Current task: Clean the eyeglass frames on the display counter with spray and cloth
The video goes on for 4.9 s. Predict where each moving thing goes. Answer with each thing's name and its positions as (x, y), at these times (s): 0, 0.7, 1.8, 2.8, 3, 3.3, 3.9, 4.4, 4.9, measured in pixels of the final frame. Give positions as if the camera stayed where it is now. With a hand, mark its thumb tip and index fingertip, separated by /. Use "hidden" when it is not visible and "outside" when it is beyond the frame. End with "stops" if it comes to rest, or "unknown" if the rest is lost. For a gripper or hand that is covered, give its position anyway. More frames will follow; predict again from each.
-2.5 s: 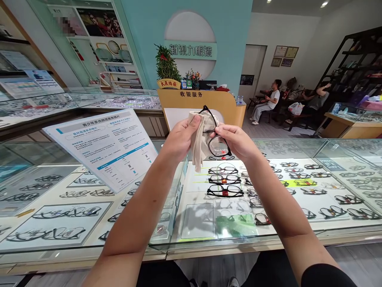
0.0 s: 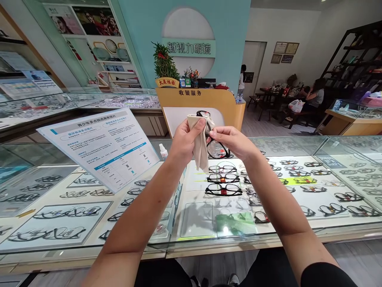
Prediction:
black eyeglasses: (211, 134) (210, 133) (211, 133) (207, 134) (206, 133) (215, 124) (221, 123) (215, 127) (207, 129)
beige cleaning cloth: (200, 140) (199, 135) (200, 135) (197, 138) (197, 138) (193, 133) (182, 140) (191, 132) (201, 141)
left hand: (209, 119)/(203, 123) (215, 129)/(206, 123) (212, 127)/(206, 123) (200, 116)/(200, 122) (187, 106)/(195, 119) (180, 102)/(188, 112) (191, 111)/(182, 124) (194, 115)/(189, 115) (200, 114)/(193, 123)
right hand: (208, 132)/(209, 143) (208, 132)/(208, 138) (208, 132)/(208, 139) (203, 131)/(203, 141) (202, 130)/(201, 141) (216, 121)/(212, 126) (223, 117)/(221, 129) (213, 122)/(215, 134) (204, 134)/(206, 140)

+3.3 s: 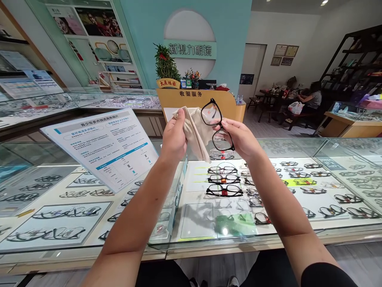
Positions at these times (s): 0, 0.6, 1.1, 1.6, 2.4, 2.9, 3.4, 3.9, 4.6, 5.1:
black eyeglasses: (218, 125) (223, 124) (217, 128) (209, 129) (222, 124) (228, 137) (229, 138) (212, 108) (212, 107) (213, 110)
beige cleaning cloth: (195, 133) (185, 141) (193, 132) (203, 142) (199, 141) (191, 130) (191, 131) (171, 119) (173, 120) (177, 123)
left hand: (184, 103)/(190, 113) (194, 112)/(185, 125) (197, 115)/(192, 116) (202, 115)/(196, 123) (199, 121)/(193, 126) (215, 150)/(209, 113) (216, 151)/(211, 119) (201, 125)/(182, 94) (202, 127)/(179, 97) (209, 130)/(184, 99)
right hand: (219, 122)/(214, 127) (226, 118)/(223, 129) (216, 123)/(217, 135) (206, 134)/(208, 141) (220, 121)/(222, 131) (226, 132)/(231, 141) (231, 121)/(230, 140) (227, 128)/(239, 91) (231, 122)/(236, 97) (228, 123)/(232, 103)

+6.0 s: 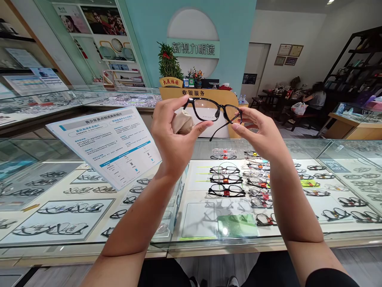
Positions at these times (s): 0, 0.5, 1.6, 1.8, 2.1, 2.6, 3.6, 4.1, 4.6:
black eyeglasses: (218, 111) (219, 111) (219, 108) (220, 108) (220, 108) (219, 108) (219, 109) (220, 105) (214, 104)
left hand: (212, 126)/(191, 91) (210, 124)/(189, 99) (208, 120)/(188, 100) (208, 120)/(189, 101) (207, 121)/(189, 100) (208, 120)/(188, 100) (208, 122)/(189, 99) (208, 122)/(186, 96) (209, 128)/(178, 89)
right hand: (230, 125)/(231, 111) (230, 125)/(234, 110) (233, 121)/(241, 103) (234, 121)/(241, 100) (234, 120)/(241, 97) (235, 120)/(240, 100) (233, 123)/(235, 104) (235, 120)/(240, 96) (230, 122)/(244, 87)

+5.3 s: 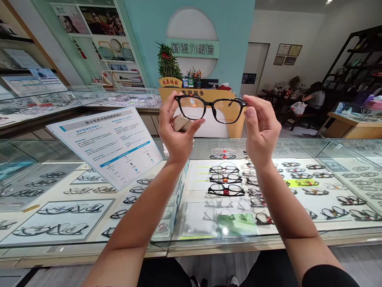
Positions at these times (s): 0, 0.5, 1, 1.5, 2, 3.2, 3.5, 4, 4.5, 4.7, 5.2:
black eyeglasses: (210, 108) (215, 112) (217, 112) (225, 119) (226, 126) (215, 115) (220, 122) (229, 154) (226, 162) stops
beige cleaning cloth: (181, 124) (185, 127) (187, 127) (194, 127) (196, 129) (203, 144) (201, 131) (221, 151) hidden hidden hidden
left hand: (205, 124)/(174, 93) (210, 127)/(180, 98) (212, 127)/(182, 97) (219, 134)/(199, 100) (224, 144)/(207, 105) (219, 121)/(214, 122) (216, 126)/(215, 128) (222, 155)/(221, 157) (224, 162)/(224, 160) (224, 162)/(223, 160) (224, 156)/(224, 152)
right hand: (251, 112)/(241, 97) (252, 106)/(239, 99) (251, 103)/(237, 96) (234, 117)/(229, 116) (228, 125)/(227, 131) (217, 128)/(211, 125) (233, 117)/(247, 136) (255, 138)/(267, 152) (252, 139)/(264, 152) (251, 140)/(263, 153) (261, 136)/(259, 154)

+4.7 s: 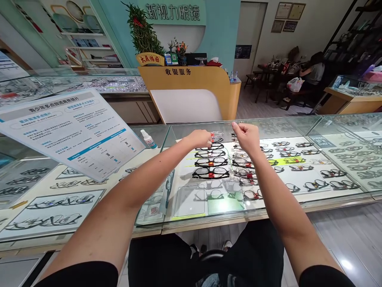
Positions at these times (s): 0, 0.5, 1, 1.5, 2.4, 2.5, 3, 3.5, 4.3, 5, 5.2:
beige cleaning cloth: hidden hidden (207, 130) (194, 122) (168, 113) (168, 113) (163, 110) (163, 110) (161, 111) (157, 135) (160, 135)
dark blue eyeglasses with red tag: hidden (212, 138) (211, 135) (202, 125) (177, 116) (177, 116) (179, 111) (178, 111) (175, 111) (169, 96) (161, 89)
left hand: (209, 147)/(210, 144) (209, 140)/(211, 136) (208, 135)/(207, 134) (197, 125)/(195, 128) (179, 116)/(176, 124) (180, 116)/(176, 124) (183, 112)/(178, 118) (182, 112)/(177, 119) (181, 112)/(173, 120) (179, 100)/(176, 106) (175, 92)/(176, 102)
right hand: (232, 121)/(245, 135) (241, 116)/(242, 136) (236, 118)/(246, 134) (214, 142)/(213, 145) (209, 146)/(211, 146) (210, 145)/(212, 147) (211, 142)/(210, 142) (208, 143)/(212, 139) (211, 145)/(212, 145) (192, 107)/(197, 115) (173, 103)/(188, 113)

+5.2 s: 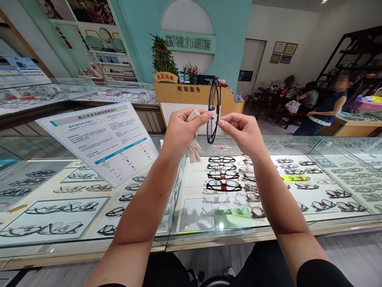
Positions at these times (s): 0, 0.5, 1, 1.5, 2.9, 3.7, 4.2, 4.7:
beige cleaning cloth: (193, 145) (216, 132) (219, 133) hidden (228, 137) (195, 170) (188, 177) (186, 178)
dark blue eyeglasses with red tag: (214, 111) (214, 110) (215, 116) (218, 117) (217, 113) (234, 142) (228, 146) (227, 147)
left hand: (213, 112)/(208, 119) (215, 113)/(207, 118) (216, 118)/(210, 122) (222, 119)/(213, 123) (219, 112)/(213, 118) (199, 150)/(199, 143) (196, 163)/(191, 154) (178, 151)/(173, 144)
right hand: (217, 121)/(219, 128) (232, 117)/(235, 125) (265, 98)/(264, 102) (225, 123)/(218, 120) (211, 130)/(213, 115) (228, 144)/(225, 136) (221, 155)/(219, 148) (220, 157)/(218, 153)

